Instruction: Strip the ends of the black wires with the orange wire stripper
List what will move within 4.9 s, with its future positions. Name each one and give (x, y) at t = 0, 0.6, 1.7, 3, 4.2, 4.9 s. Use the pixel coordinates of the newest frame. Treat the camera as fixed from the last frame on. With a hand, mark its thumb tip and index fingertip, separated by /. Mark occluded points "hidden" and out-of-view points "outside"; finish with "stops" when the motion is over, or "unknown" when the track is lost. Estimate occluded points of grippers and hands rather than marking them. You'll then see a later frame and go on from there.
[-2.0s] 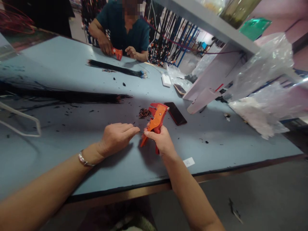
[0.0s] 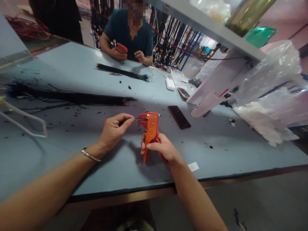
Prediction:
right hand: (145, 146)/(143, 139) (144, 145)/(144, 141) (143, 142)/(147, 148) (142, 140)/(145, 147) (146, 136)/(145, 135) (145, 141)/(144, 134)

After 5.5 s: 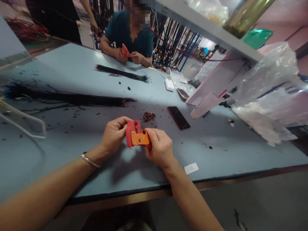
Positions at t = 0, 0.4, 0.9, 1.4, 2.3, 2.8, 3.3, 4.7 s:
orange wire stripper: (141, 139) (138, 140) (149, 130) (150, 132) (146, 131) (143, 130) (142, 131) (153, 126)
short black wire piece: (135, 120) (135, 119) (136, 123) (137, 127) (138, 130) hidden hidden (137, 124)
left hand: (137, 125)/(135, 126) (135, 121)/(133, 122) (136, 124)/(135, 126) (135, 127)/(134, 132) (138, 132)/(135, 137) (140, 131)/(136, 137) (142, 130)/(138, 134) (136, 123)/(136, 127)
right hand: (145, 141)/(143, 130) (146, 140)/(143, 129) (146, 141)/(144, 133) (143, 145)/(140, 138) (143, 144)/(141, 143) (143, 142)/(140, 138) (145, 140)/(143, 133) (146, 131)/(145, 131)

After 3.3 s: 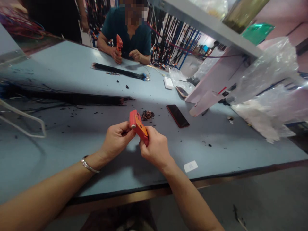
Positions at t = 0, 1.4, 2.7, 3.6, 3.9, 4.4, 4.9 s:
orange wire stripper: (141, 130) (152, 124) (146, 129) (141, 131) (142, 131) stops
short black wire piece: hidden (136, 123) (120, 127) (125, 113) (125, 114) (129, 116) (130, 117)
left hand: (140, 128)/(136, 133) (134, 122)/(134, 125) (117, 110)/(119, 111) (124, 113)/(127, 115) (126, 115)/(125, 118) (127, 118)/(128, 121) (129, 118)/(130, 121)
right hand: (144, 139)/(141, 132) (145, 130)/(144, 130) (148, 148)/(137, 130) (143, 151)/(130, 137) (143, 150)/(132, 137) (145, 148)/(135, 137) (145, 145)/(137, 140)

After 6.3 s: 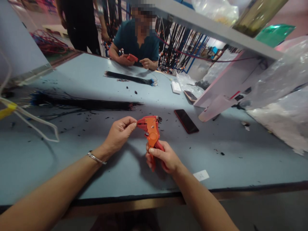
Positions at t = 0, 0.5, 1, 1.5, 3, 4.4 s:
orange wire stripper: (153, 136) (152, 134) (156, 133) (153, 136) (154, 135) (146, 136)
short black wire piece: (138, 123) (137, 122) (130, 117) (135, 119) hidden hidden
left hand: (138, 123)/(138, 127) (137, 122)/(137, 126) (131, 118)/(130, 120) (134, 120)/(134, 123) (135, 125)/(138, 125) (139, 122)/(137, 124)
right hand: (148, 150)/(148, 150) (148, 148)/(147, 148) (157, 145)/(148, 139) (154, 151)/(144, 144) (150, 146)/(149, 150) (153, 146)/(151, 132)

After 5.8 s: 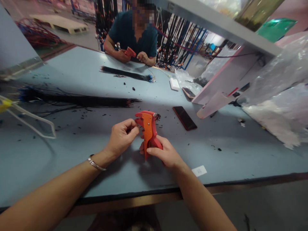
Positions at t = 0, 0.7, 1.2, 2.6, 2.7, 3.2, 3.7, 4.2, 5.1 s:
orange wire stripper: (149, 132) (143, 133) (144, 133) (161, 124) (170, 122) (166, 122) (163, 126) (169, 125) (152, 131)
left hand: (139, 128)/(134, 134) (141, 131)/(140, 126) (146, 131)/(143, 131) (142, 123)/(139, 126) (139, 121)/(136, 124) (138, 121)/(136, 125) (138, 121)/(136, 125) (138, 121)/(136, 125) (135, 122)/(136, 126)
right hand: (147, 150)/(145, 145) (152, 146)/(149, 128) (152, 145)/(149, 134) (160, 134)/(154, 130) (167, 130)/(162, 125) (166, 123)/(162, 121) (164, 130)/(156, 127) (169, 130)/(163, 127) (152, 145)/(147, 140)

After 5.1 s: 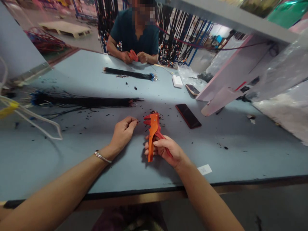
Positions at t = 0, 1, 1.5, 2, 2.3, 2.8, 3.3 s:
short black wire piece: (138, 121) (138, 121) (138, 116) (139, 118) (139, 117) (136, 115) (136, 116)
right hand: (154, 144)/(149, 139) (154, 142)/(149, 137) (154, 142)/(149, 138) (154, 147)/(147, 138) (157, 150)/(147, 139) stops

